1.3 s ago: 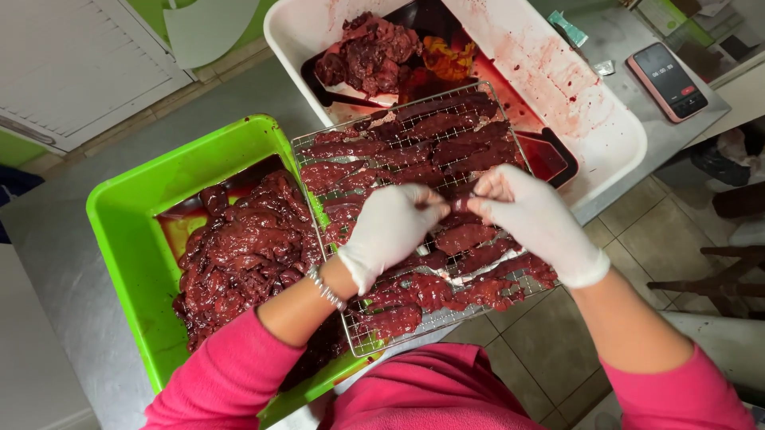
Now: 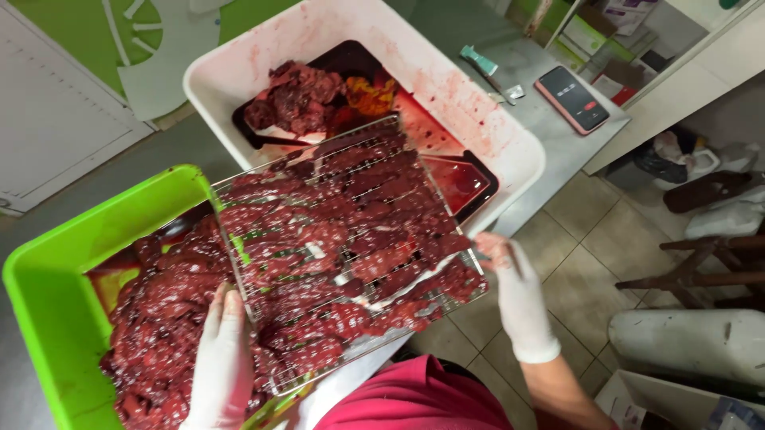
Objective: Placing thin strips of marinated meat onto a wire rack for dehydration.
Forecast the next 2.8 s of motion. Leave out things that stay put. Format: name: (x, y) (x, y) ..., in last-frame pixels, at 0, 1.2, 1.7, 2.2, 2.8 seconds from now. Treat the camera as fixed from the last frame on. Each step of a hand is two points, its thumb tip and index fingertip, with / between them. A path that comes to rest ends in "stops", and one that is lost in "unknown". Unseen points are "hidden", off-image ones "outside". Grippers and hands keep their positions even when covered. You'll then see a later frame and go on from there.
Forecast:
wire rack with meat strips: (344, 251) (297, 256) (229, 387) (284, 332) outside
left hand: (231, 293)/(230, 282) (211, 401)/(200, 370) outside outside/(275, 427) outside
right hand: (500, 245)/(482, 237) (438, 188)/(419, 192) unknown

